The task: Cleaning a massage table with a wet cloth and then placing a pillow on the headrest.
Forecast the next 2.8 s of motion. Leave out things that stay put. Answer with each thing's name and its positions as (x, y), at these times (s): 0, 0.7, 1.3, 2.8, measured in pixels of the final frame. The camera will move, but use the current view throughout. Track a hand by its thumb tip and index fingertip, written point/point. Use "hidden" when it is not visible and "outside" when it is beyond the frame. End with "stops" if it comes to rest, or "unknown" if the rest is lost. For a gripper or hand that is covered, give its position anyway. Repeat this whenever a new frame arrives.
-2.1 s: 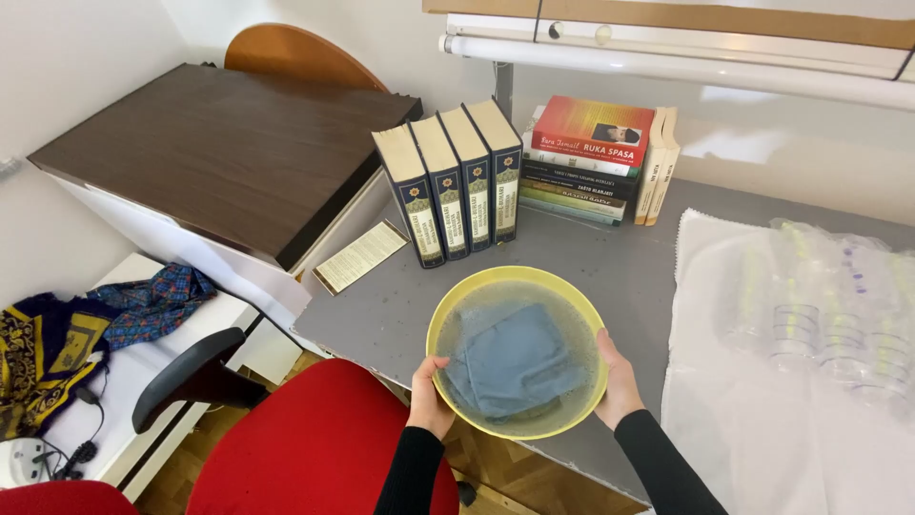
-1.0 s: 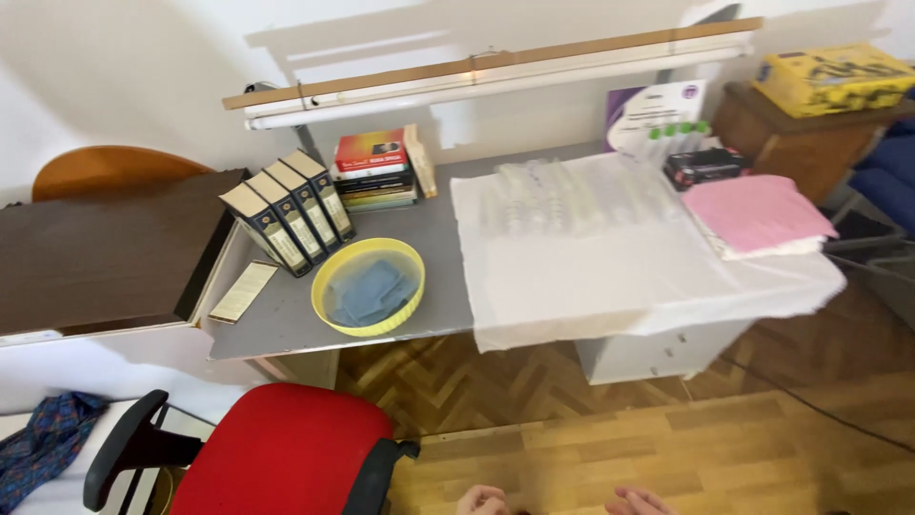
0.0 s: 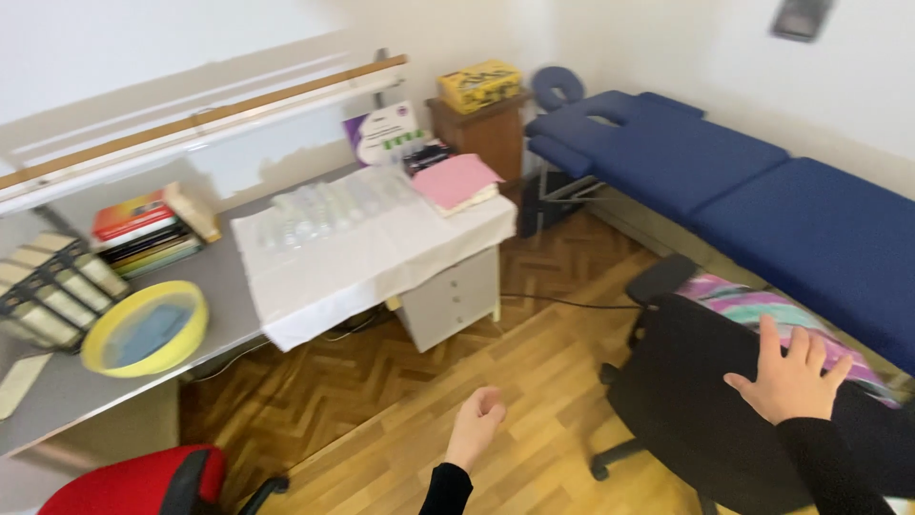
black office chair with patterned cover: (743, 389) (798, 394) (802, 366) (737, 449)
left hand: (498, 407)/(501, 390) (705, 372)/(669, 359) (718, 326)/(653, 293) (589, 416)/(588, 406)
right hand: (726, 380)/(768, 318) (799, 423)/(814, 382) (816, 442)/(788, 378) outside/(694, 483)

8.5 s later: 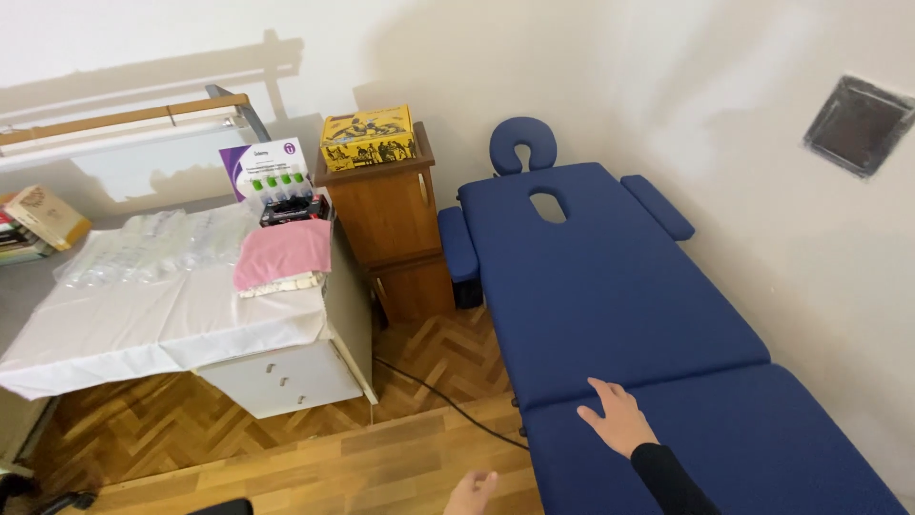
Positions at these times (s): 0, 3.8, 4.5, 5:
right hand: (584, 406)/(592, 378) (482, 291)/(490, 288) (369, 258)/(376, 257) (294, 225)/(288, 212)

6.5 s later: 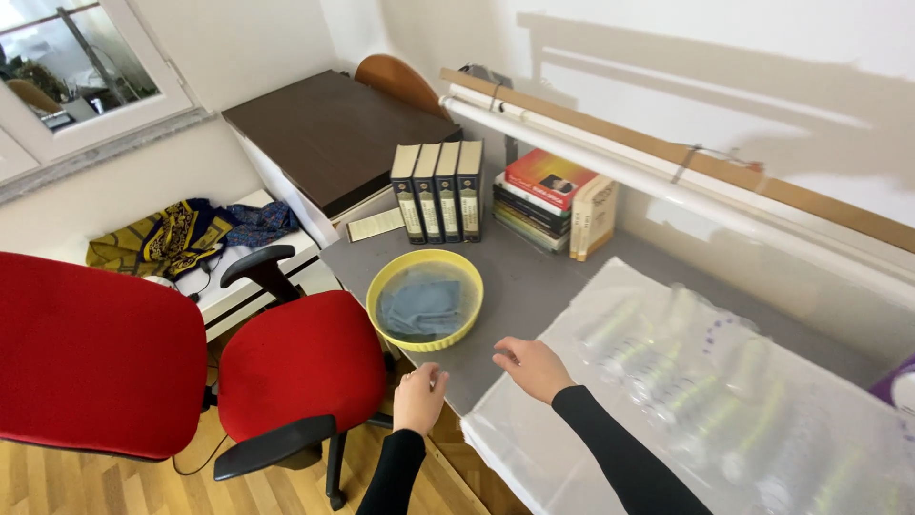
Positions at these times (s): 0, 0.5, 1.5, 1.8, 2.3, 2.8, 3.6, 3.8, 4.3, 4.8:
light blue cloth: (423, 306) (426, 310) (413, 297) (428, 305) (435, 326) (436, 306) (425, 304) (420, 306) (425, 298) (429, 309)
left hand: (444, 376)/(438, 371) (421, 348)/(431, 340) (439, 254)/(438, 259) (421, 254)/(421, 260) (433, 336)/(450, 313) (436, 310)/(445, 305) (434, 279)/(428, 289) (439, 279)/(447, 297) (438, 277)/(450, 270) (443, 273)/(436, 292)
right hand: (497, 356)/(497, 352) (440, 340)/(436, 341) (446, 280)/(452, 272) (466, 315)/(476, 309) (447, 336)/(454, 316) (465, 289)/(458, 283) (428, 278)/(428, 293) (406, 295)/(426, 299) (409, 320)/(416, 319) (423, 323)/(426, 326)

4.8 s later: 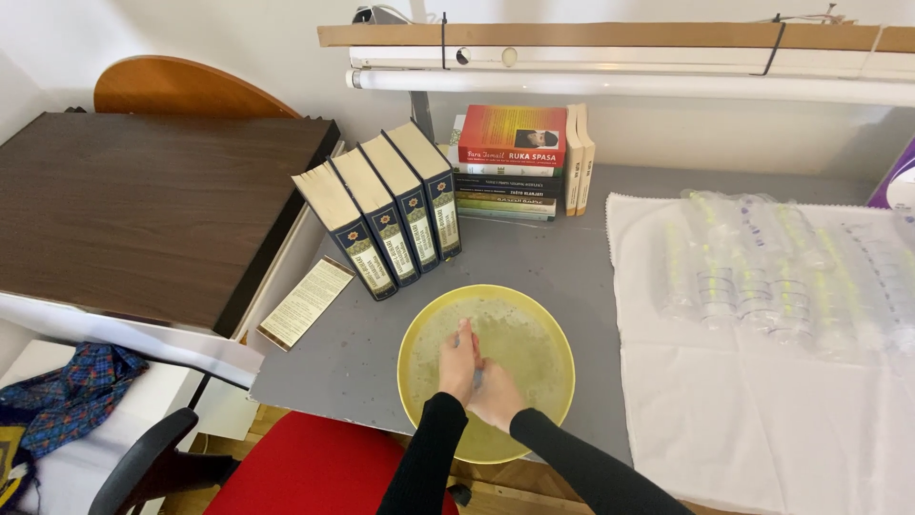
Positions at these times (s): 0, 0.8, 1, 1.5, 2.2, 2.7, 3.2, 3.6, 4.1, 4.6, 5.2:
light blue cloth: (476, 373) (474, 375) (476, 375) (480, 379) (500, 363) (629, 500) outside outside outside outside outside
left hand: (463, 318)/(474, 348) (461, 334)/(460, 351) (464, 326)/(472, 344) (467, 325)/(475, 343) (445, 297)/(484, 309) (682, 377)/(635, 397) outside outside outside outside unknown
right hand: (464, 390)/(472, 392) (465, 390)/(480, 378) (473, 388)/(479, 371) (483, 397)/(484, 367) (505, 358)/(506, 326) (685, 499)/(633, 455) outside outside outside outside outside

